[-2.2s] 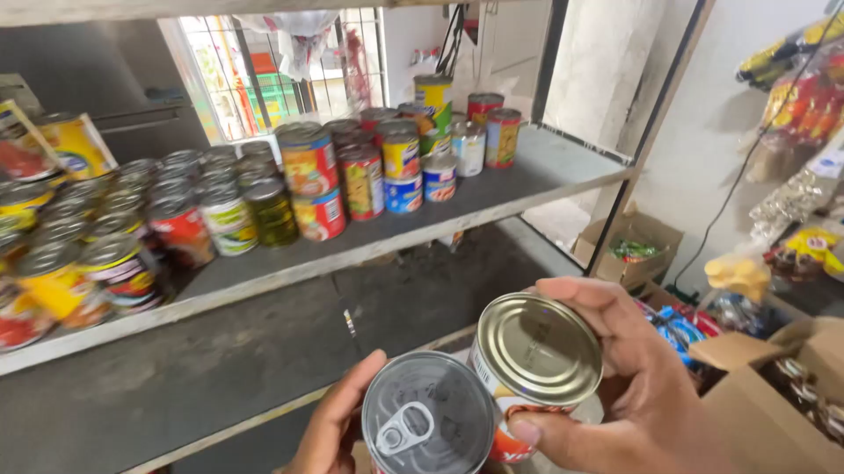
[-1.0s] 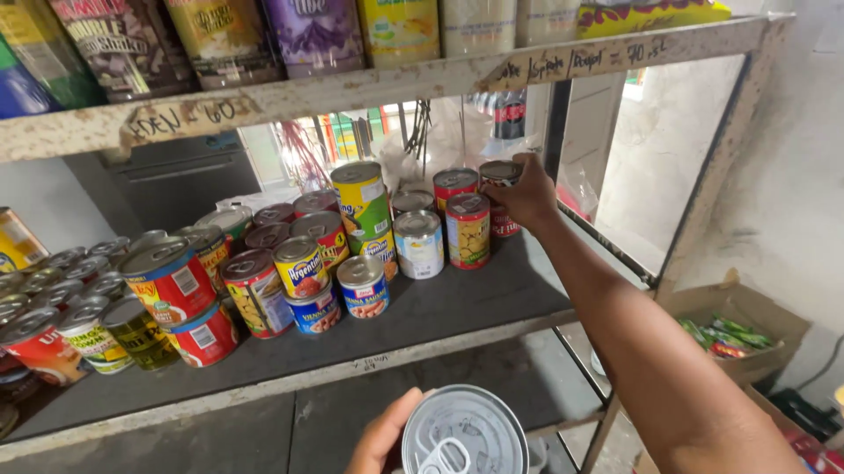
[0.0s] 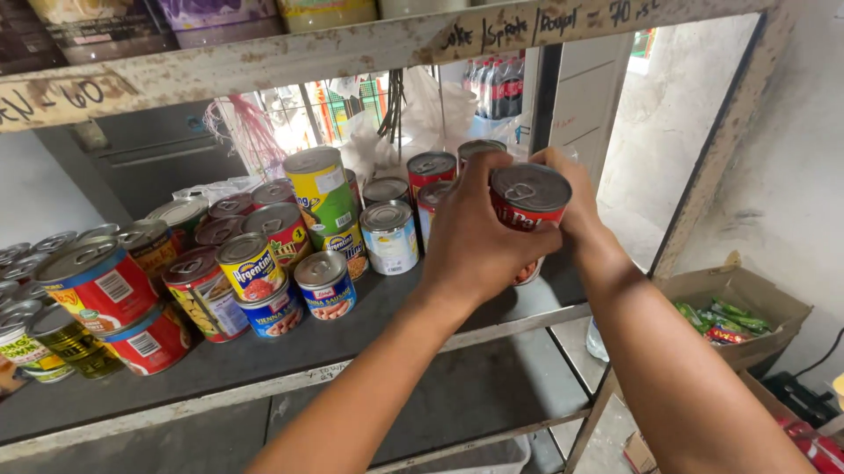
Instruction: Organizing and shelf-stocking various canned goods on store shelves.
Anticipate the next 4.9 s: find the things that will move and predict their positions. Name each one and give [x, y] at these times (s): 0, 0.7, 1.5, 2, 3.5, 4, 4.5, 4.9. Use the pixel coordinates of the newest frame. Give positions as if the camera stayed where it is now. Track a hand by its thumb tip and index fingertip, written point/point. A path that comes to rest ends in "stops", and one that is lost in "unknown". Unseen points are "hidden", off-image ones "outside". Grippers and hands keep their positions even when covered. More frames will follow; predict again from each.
red Uni-Pak can with silver pull-tab lid: [526, 221] [513, 225] [501, 207] [487, 211] hidden hidden hidden hidden
left hand: [557, 231]/[507, 157] [529, 237]/[505, 179] [515, 220]/[489, 159] [491, 259]/[463, 232] unknown

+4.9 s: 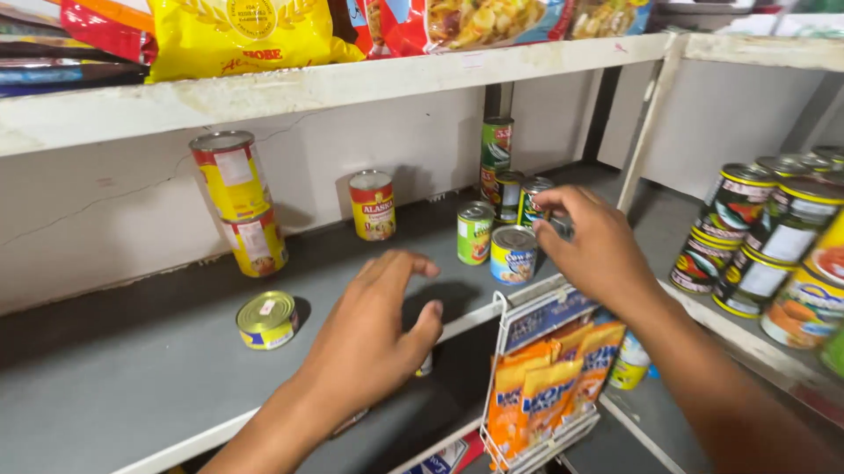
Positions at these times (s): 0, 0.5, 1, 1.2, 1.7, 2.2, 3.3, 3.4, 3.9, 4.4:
black and yellow Family's sardines can: [509, 196] [509, 196] [510, 180] [551, 182] [753, 156] [777, 148] [811, 151] [812, 152] [834, 147] [811, 146]
left hand: [436, 310]/[427, 272] [435, 233]/[429, 209] [431, 234]/[424, 210] [430, 238]/[425, 213] [429, 246]/[427, 219] [427, 246]/[426, 220] [429, 251]/[426, 224] [429, 251]/[426, 224] [437, 250]/[435, 226] [472, 244]/[456, 211]
right hand: [539, 225]/[544, 199] [483, 193]/[508, 179] [501, 176]/[518, 162] [558, 177]/[574, 167] [763, 142]/[782, 126] [781, 132]/[824, 97] [792, 144]/[821, 112] [794, 146]/[819, 119] [811, 158]/outside [555, 186]/[568, 154]

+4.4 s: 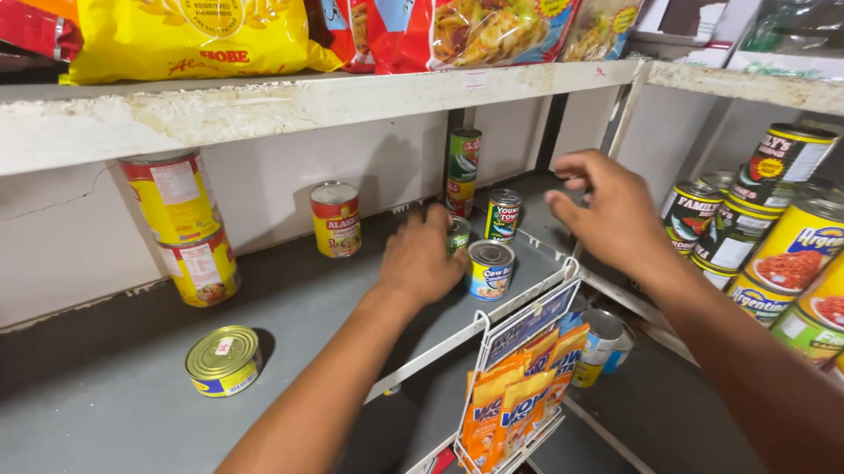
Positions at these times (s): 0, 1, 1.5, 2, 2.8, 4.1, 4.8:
dark green Young's Town sardines can: [502, 216] [512, 205] [536, 218] [626, 409] hidden hidden outside
light green Fresca sardines can: [456, 237] [438, 236] [448, 244] [532, 405] outside outside outside
left hand: [463, 257]/[444, 224] [456, 233]/[426, 197] [467, 228]/[454, 200] [529, 393]/[531, 299] outside unknown
right hand: [550, 199]/[561, 167] [511, 199]/[529, 180] [536, 205]/[537, 184] [606, 401]/[602, 324] unknown

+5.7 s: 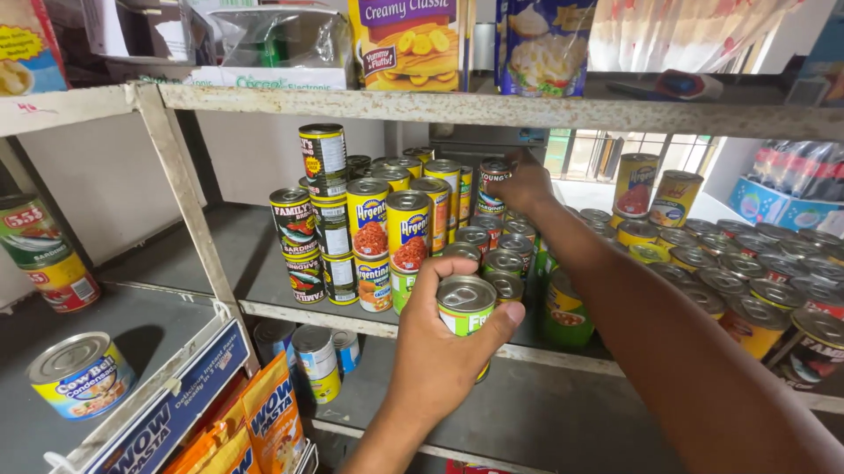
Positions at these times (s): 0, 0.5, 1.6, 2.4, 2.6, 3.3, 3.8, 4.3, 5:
light green Fresca sardines can: [466, 323] [458, 323] [455, 332] [434, 332] [445, 321] [541, 218] [534, 183] stops
left hand: [517, 311]/[476, 272] [507, 313]/[470, 275] [505, 317]/[465, 281] [466, 296]/[436, 272] [471, 285]/[441, 255] [548, 296]/[520, 270] [548, 325]/[535, 293] stops
right hand: [487, 190]/[510, 157] [483, 187]/[509, 156] [480, 189]/[507, 165] [500, 185]/[516, 162] [490, 297]/[478, 253] [544, 222]/[543, 182] [531, 187]/[549, 154] [527, 190]/[544, 158] [530, 193]/[547, 161]

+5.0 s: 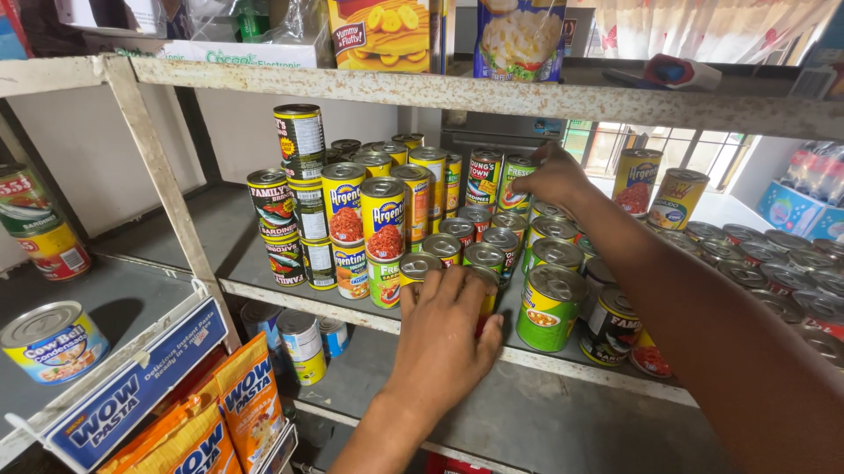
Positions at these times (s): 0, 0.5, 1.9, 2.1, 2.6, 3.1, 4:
blue and yellow Cow Bell milk can: [54, 342] [54, 342] [54, 342] [54, 342] [54, 342] [63, 328] outside
right hand: [515, 189]/[537, 156] [528, 188]/[543, 164] outside outside outside [43, 343]/[74, 290] [26, 246]/[45, 225]

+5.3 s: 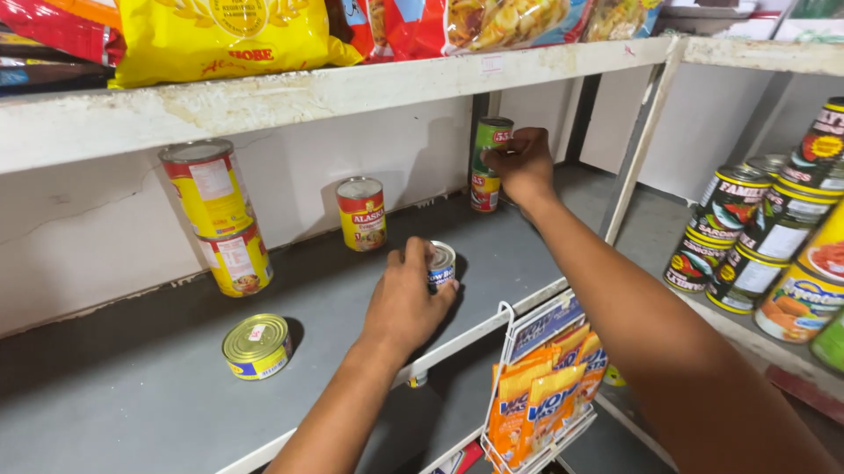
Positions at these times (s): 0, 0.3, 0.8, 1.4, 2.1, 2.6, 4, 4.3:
blue and yellow Cow Bell milk can: [438, 267] [440, 272] [495, 328] outside hidden hidden outside outside
green 555 sardines can: [492, 146] [501, 187] [615, 303] hidden hidden hidden outside outside
left hand: [454, 286]/[427, 253] [453, 289]/[429, 252] [504, 343]/[485, 289] outside outside unknown
right hand: [488, 152]/[516, 140] [493, 194]/[516, 164] [560, 295]/[598, 218] outside unknown

